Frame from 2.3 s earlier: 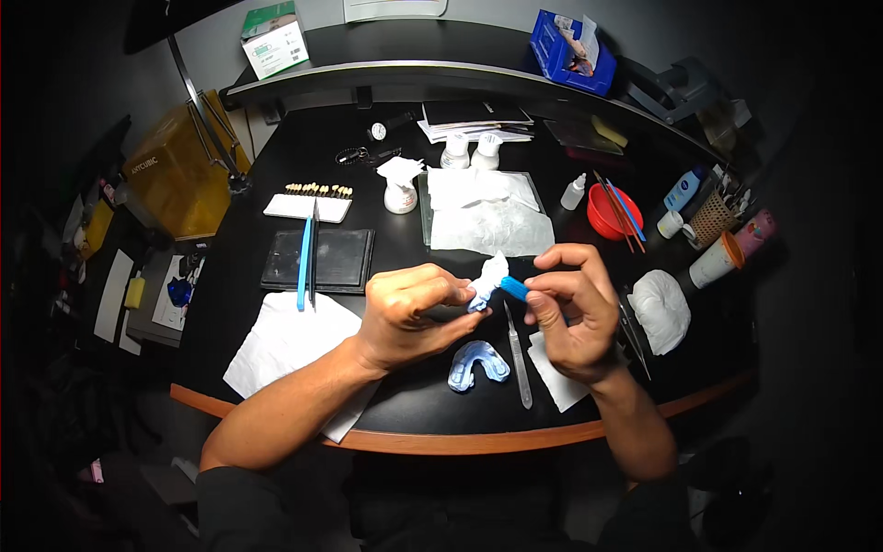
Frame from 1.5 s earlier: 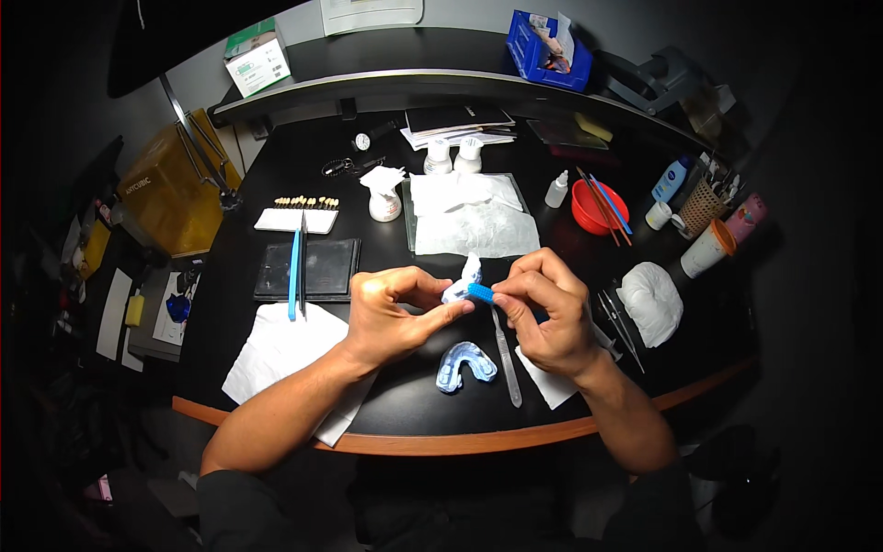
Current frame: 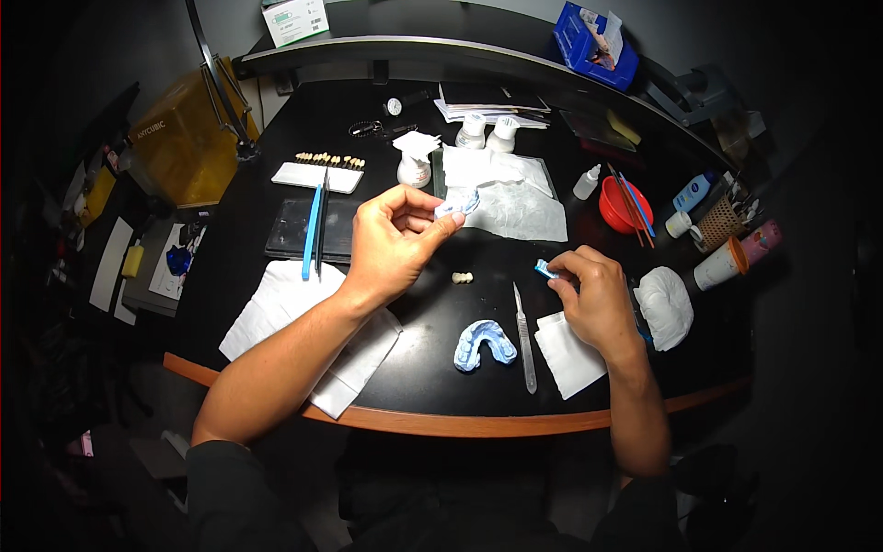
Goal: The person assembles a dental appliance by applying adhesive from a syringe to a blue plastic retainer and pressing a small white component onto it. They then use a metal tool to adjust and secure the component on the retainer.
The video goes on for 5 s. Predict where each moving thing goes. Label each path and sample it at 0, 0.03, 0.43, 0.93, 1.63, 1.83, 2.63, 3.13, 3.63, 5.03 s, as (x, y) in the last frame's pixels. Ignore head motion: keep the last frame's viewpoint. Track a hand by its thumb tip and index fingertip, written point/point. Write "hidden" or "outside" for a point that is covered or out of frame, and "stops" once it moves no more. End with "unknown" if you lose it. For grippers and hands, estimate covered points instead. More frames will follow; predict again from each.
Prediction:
light blue partial dental model: (459, 204) (460, 206) (483, 240) (459, 239) (453, 241) (453, 242) (465, 244) (475, 263) (483, 275) (487, 263)
blue toothbrush: (546, 269) (546, 270) (535, 273) (527, 279) stops
small white dental bridge: (462, 277) (462, 277) (462, 277) (462, 277) (462, 277) (462, 277) (462, 268) (465, 259) (482, 268) (482, 257)
left hand: (457, 218)/(443, 208) (457, 219)/(444, 208) (484, 258)/(467, 243) (456, 252)/(439, 242) (446, 257)/(430, 245) (445, 259)/(430, 246) (453, 277)/(453, 264) (459, 266)/(458, 255) (479, 283)/(481, 266) (477, 272)/(480, 256)
right hand: (553, 280)/(552, 268) (553, 280)/(553, 268) (544, 275)/(544, 262) (531, 311)/(521, 307) (536, 316)/(521, 310) (535, 318)/(520, 311) (536, 317)/(522, 311) (534, 319)/(520, 311) (543, 325)/(523, 320) (537, 320)/(533, 318)

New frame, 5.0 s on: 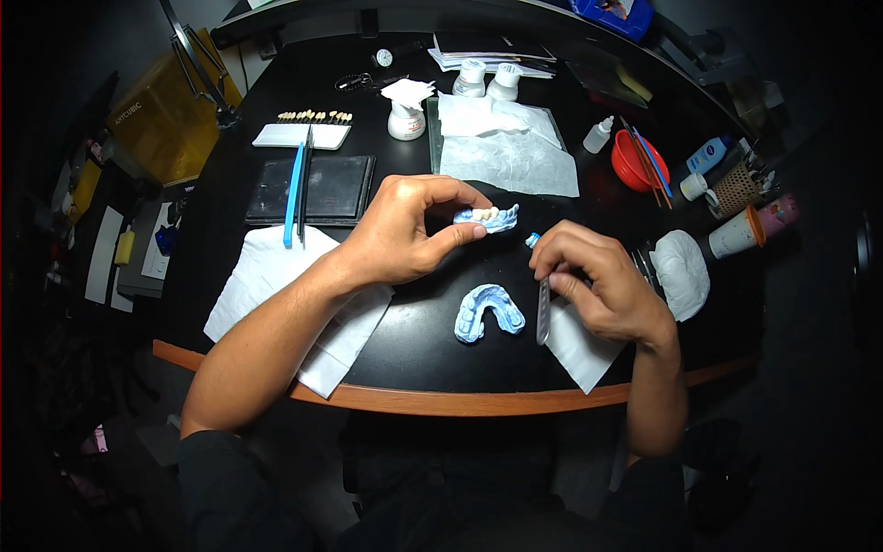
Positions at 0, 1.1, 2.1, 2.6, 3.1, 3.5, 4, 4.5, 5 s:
light blue partial dental model: (490, 221) (503, 232) (509, 246) (512, 252) stops
small white dental bridge: (484, 214) (497, 223) (504, 235) (514, 241) hidden hidden hidden (523, 251) (521, 252)
metal scalpel: (544, 301) (601, 268) (602, 295) (607, 304) (608, 295) stops
left hand: (479, 232)/(482, 213) (498, 253)/(506, 213) (501, 263)/(508, 221) (504, 268)/(512, 232) (505, 274)/(517, 242) stops
right hand: (547, 286)/(542, 283) (552, 219)/(553, 195) (547, 262)/(561, 254) (548, 272)/(565, 266) (548, 268)/(566, 268) (547, 265)/(566, 267) (547, 267)/(564, 270) (553, 272)/(567, 275) (550, 271)/(561, 271)

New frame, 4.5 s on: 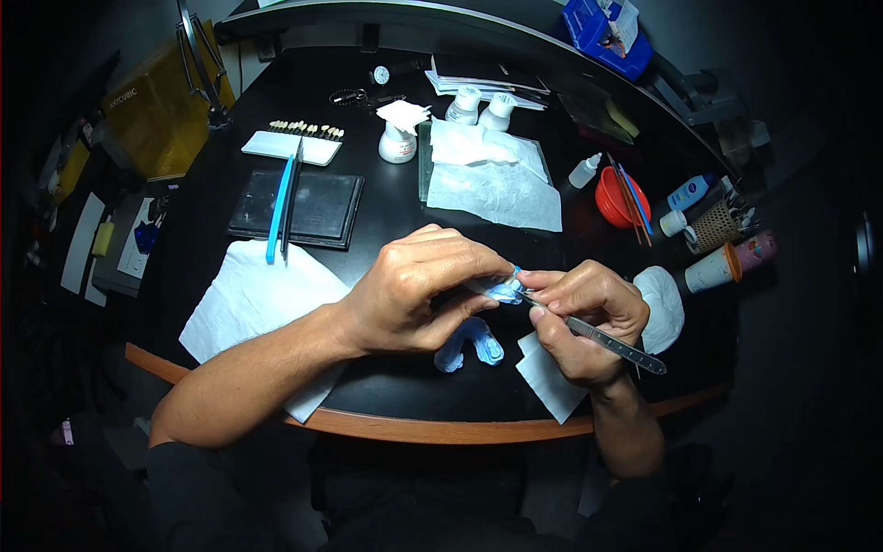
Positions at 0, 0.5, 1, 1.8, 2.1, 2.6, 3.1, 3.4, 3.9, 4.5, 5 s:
left hand: (488, 305)/(503, 274) (487, 305)/(506, 273) (488, 310)/(506, 281) (486, 313)/(505, 283) (486, 316)/(505, 288) (485, 317)/(504, 286) (480, 313)/(500, 283) (481, 312)/(498, 285) (482, 312)/(499, 282) (484, 323)/(498, 290) (483, 325)/(496, 292)
right hand: (535, 307)/(550, 310) (532, 305)/(544, 306) (533, 317)/(546, 318) (539, 319)/(548, 323) (538, 323)/(553, 326) (536, 317)/(553, 320) (534, 315)/(548, 319) (531, 315)/(545, 319) (537, 322)/(547, 324) (537, 329)/(550, 331) (534, 321)/(545, 324)

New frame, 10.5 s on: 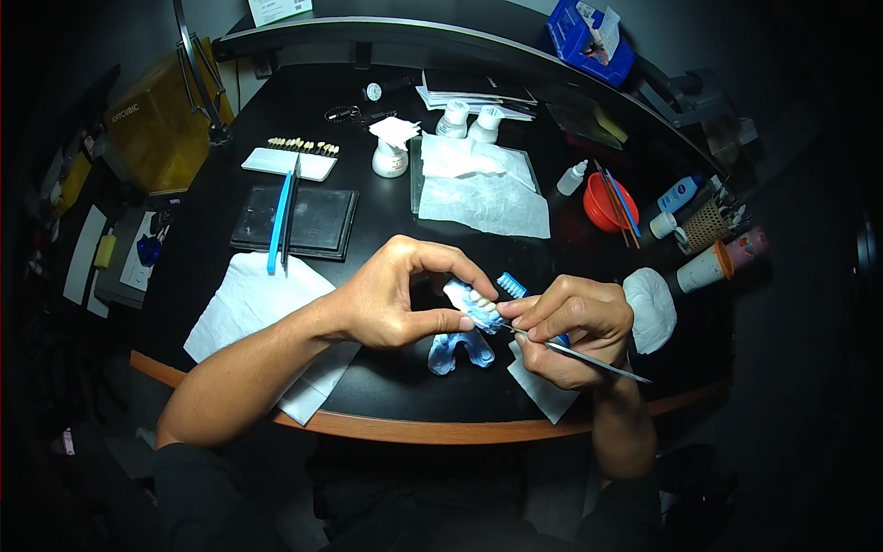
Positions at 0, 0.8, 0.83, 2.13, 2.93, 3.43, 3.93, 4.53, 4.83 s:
left hand: (470, 332)/(486, 302) (470, 336)/(484, 303) (470, 337)/(483, 304) (471, 331)/(481, 297) (474, 321)/(467, 294) (475, 315)/(455, 301) (476, 318)/(456, 304) (476, 317)/(457, 300) (477, 318)/(461, 296)
right hand: (520, 336)/(531, 337) (524, 328)/(532, 330) (524, 328)/(532, 330) (517, 332)/(529, 331) (522, 318)/(535, 321) (509, 320)/(523, 321) stops

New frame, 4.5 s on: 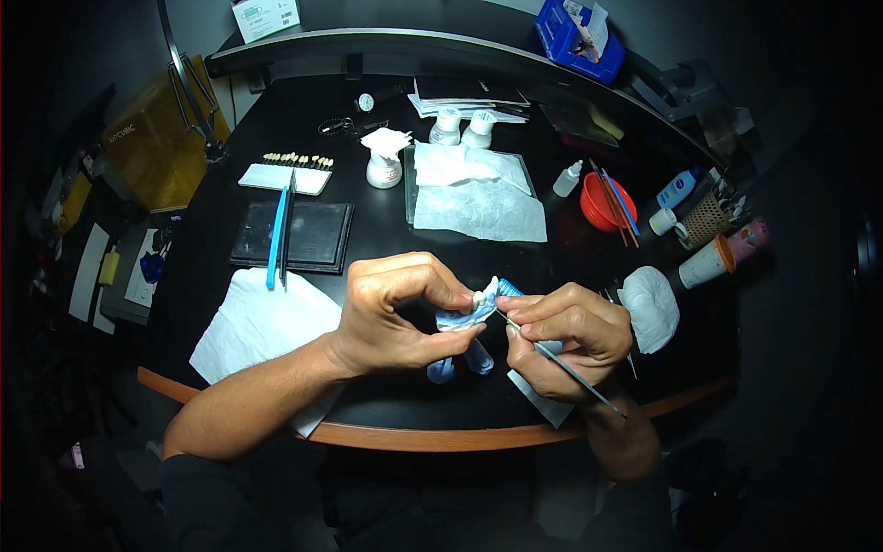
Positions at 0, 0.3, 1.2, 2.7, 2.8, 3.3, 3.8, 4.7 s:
light blue partial dental model: (472, 312) (473, 309) (472, 303) (453, 263) (451, 265) (455, 274) (459, 282) (482, 294)
small white dental bridge: (477, 298) (477, 296) (476, 292) (457, 255) (459, 257) (463, 266) (463, 272) (486, 281)
metal scalpel: (561, 364) (563, 362) (572, 362) (620, 319) stops
left hand: (473, 326)/(453, 309) (474, 326)/(456, 305) (468, 325)/(461, 294) (454, 281)/(446, 256) (455, 281)/(447, 255) (453, 291)/(452, 261) (457, 303)/(456, 272) (471, 309)/(495, 271)
right hand: (506, 332)/(523, 333) (509, 329)/(525, 331) (515, 334)/(531, 329) (525, 301)/(534, 296) (522, 286)/(533, 285) (532, 295)/(531, 292) (530, 300)/(540, 298) (488, 327)/(497, 306)

